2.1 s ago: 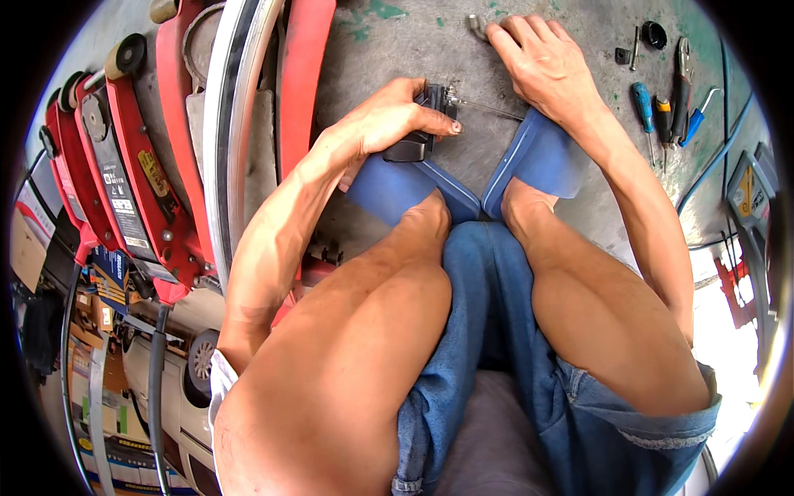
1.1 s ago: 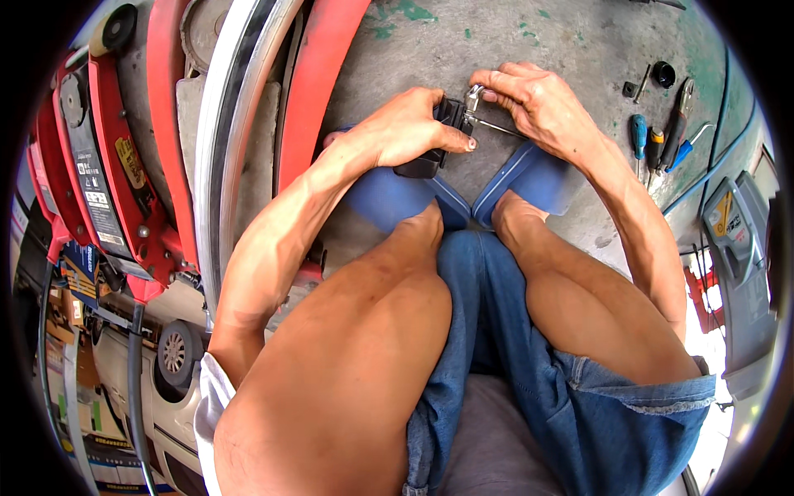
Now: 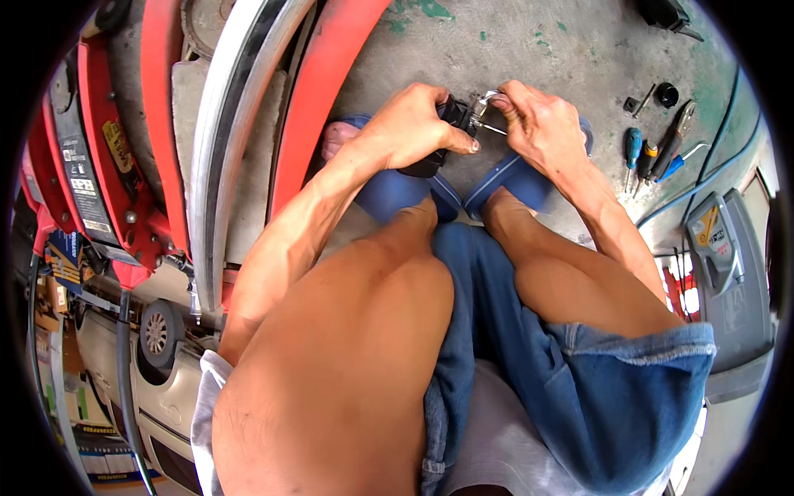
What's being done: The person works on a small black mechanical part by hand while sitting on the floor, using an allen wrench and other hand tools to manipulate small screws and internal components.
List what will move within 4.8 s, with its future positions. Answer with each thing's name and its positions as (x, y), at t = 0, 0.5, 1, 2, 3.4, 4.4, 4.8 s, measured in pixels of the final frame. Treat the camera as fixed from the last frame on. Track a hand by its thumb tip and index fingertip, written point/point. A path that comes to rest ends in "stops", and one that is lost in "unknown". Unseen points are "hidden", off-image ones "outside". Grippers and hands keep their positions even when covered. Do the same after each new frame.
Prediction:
L-shaped silver socket wrench: (489, 97) (486, 101) (488, 101) (491, 72) (482, 88) (481, 98) (482, 104)
right hand: (496, 103)/(505, 102) (500, 104)/(514, 108) (501, 104)/(519, 112) (508, 85)/(509, 80) (496, 90)/(479, 76) (486, 98)/(494, 93) (488, 100)/(498, 96)

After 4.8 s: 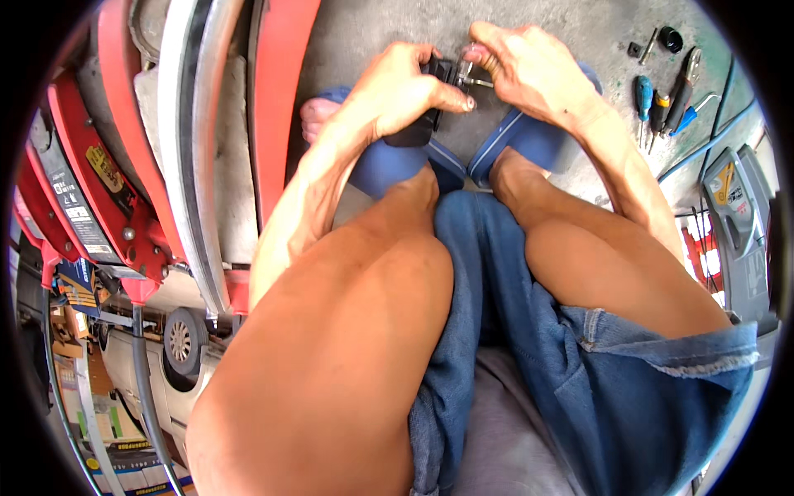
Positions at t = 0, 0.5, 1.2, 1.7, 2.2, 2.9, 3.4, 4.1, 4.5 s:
small black mechanical part: (429, 97) (427, 97) (425, 110) (427, 89) (444, 69) (431, 52) (440, 44) (436, 48) (441, 51)
L-shaped silver socket wrench: (470, 60) (469, 57) (459, 79) outside outside stops
thin silver wrench: (484, 83) (484, 83) (484, 83) (484, 83) (498, 81) (520, 22) (525, 35) (519, 35) (514, 35)
left hand: (466, 107)/(446, 83) (467, 104)/(448, 84) (455, 113)/(443, 94) (461, 94)/(446, 78) (484, 85)/(460, 57) (456, 61)/(443, 39) (468, 52)/(453, 34) (457, 65)/(449, 36) (469, 75)/(449, 39)
right hand: (477, 56)/(487, 51) (474, 55)/(487, 51) (466, 70)/(472, 62) outside (507, 84)/(507, 68) (526, 41)/(528, 32) (536, 54)/(541, 48) (534, 57)/(538, 48) (532, 61)/(532, 46)

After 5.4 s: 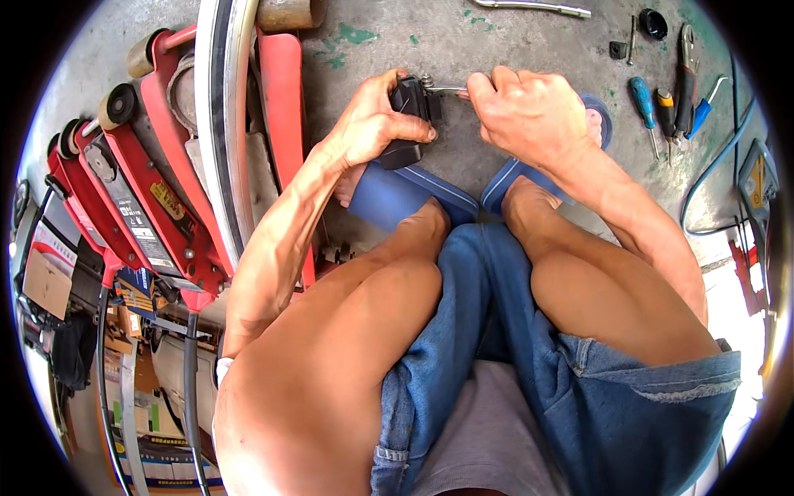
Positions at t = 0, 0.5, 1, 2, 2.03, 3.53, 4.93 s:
small black mechanical part: (409, 118) (405, 122) (396, 118) (389, 46) (382, 46) (390, 51) (405, 44)
thin silver wrench: (454, 89) (450, 89) (442, 86) (430, 44) (423, 42) (426, 46) (436, 38)
left hand: (430, 134)/(421, 105) (428, 139)/(413, 112) (419, 135)/(405, 105) (406, 62)/(353, 38) (398, 65)/(349, 43) (418, 62)/(373, 35) (424, 57)/(388, 37)
right hand: (487, 101)/(495, 95) (467, 100)/(487, 94) (463, 93)/(480, 89) (460, 59)/(467, 53) (454, 60)/(461, 53) (458, 63)/(465, 59) (465, 62)/(476, 59)

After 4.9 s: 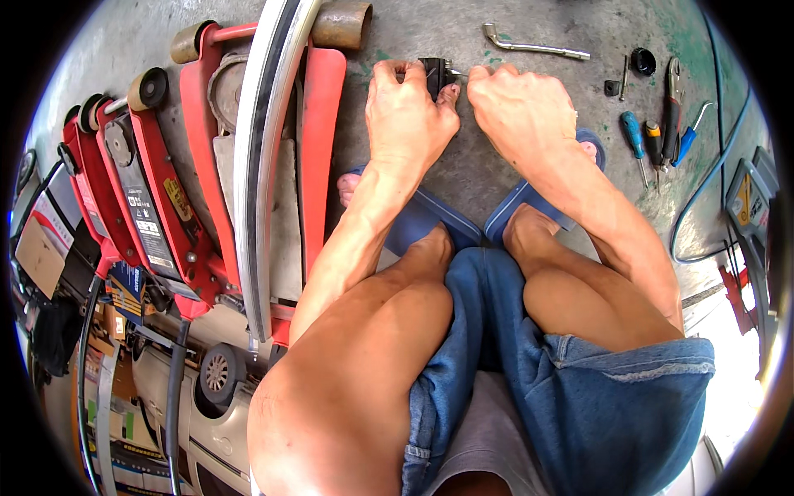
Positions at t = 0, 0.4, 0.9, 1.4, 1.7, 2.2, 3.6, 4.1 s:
small black mechanical part: (434, 77) (439, 77) (437, 76) (427, 83) (430, 76) (434, 79) (430, 92) (426, 95)
thin silver wrench: (463, 74) (459, 75) (462, 72) (468, 79) (460, 79) (451, 76) (459, 92) (459, 101)
left hand: (449, 91)/(420, 69) (448, 93)/(422, 74) (452, 88)/(421, 66) (448, 96)/(418, 72) (438, 83)/(412, 82) (427, 64)/(405, 84) (425, 85)/(409, 100) (420, 93)/(406, 107)
right hand: (485, 98)/(495, 96) (485, 104)/(488, 104) (492, 91)/(499, 84) (496, 98)/(503, 93) (486, 96)/(494, 93) (472, 94)/(480, 92) (488, 111)/(496, 110) (472, 111)/(494, 118)

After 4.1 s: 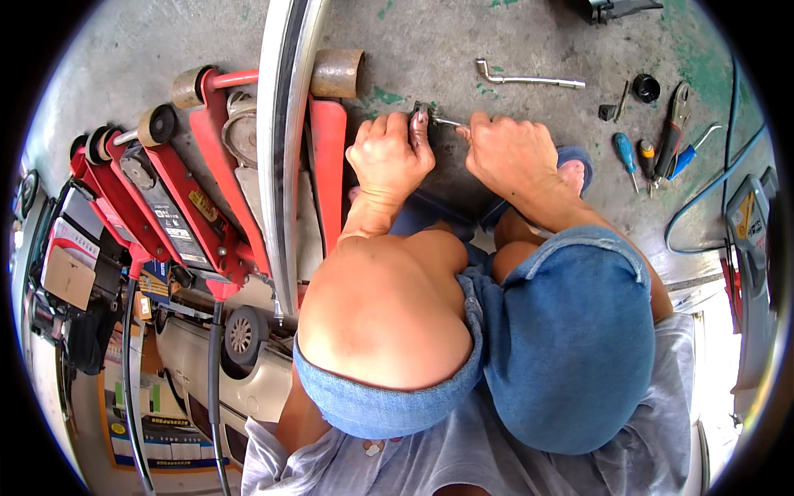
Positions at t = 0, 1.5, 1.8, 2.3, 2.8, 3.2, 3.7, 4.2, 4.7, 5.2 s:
small black mechanical part: (423, 118) (425, 129) (422, 122) (427, 120) (437, 123) (443, 125) (443, 130) (430, 130) (425, 140) (446, 133)
left hand: (417, 117)/(405, 130) (417, 115)/(405, 121) (410, 110)/(400, 119) (417, 104)/(405, 111) (425, 108)/(413, 120) (430, 108)/(418, 117) (435, 114)/(419, 123) (419, 115)/(410, 129) (412, 122)/(405, 137) (431, 117)/(420, 127)
right hand: (465, 135)/(486, 139) (457, 130)/(479, 131) (453, 124)/(474, 122) (484, 133)/(490, 127) (495, 142)/(497, 132) (488, 145)/(493, 141) (487, 145)/(494, 142) (468, 133)/(478, 132) (459, 131)/(467, 131) (494, 149)/(493, 141)

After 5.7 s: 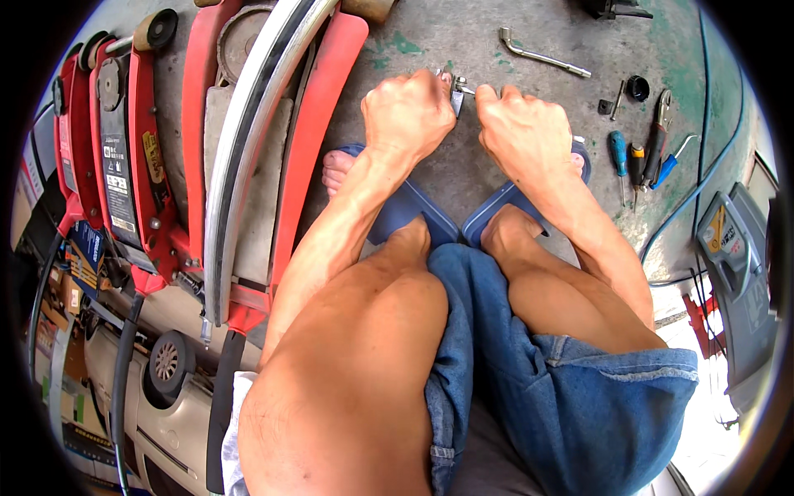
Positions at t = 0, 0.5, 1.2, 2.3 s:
small black mechanical part: (454, 97) (449, 102) (424, 117) (453, 113)
thin silver wrench: (471, 92) (467, 100) (453, 116) (482, 109)
left hand: (444, 76)/(425, 91) (443, 85)/(425, 97) (415, 97)/(404, 116) (443, 97)/(420, 108)
right hand: (493, 114)/(498, 111) (488, 119)/(492, 116) (446, 118)/(452, 117) (503, 149)/(501, 119)

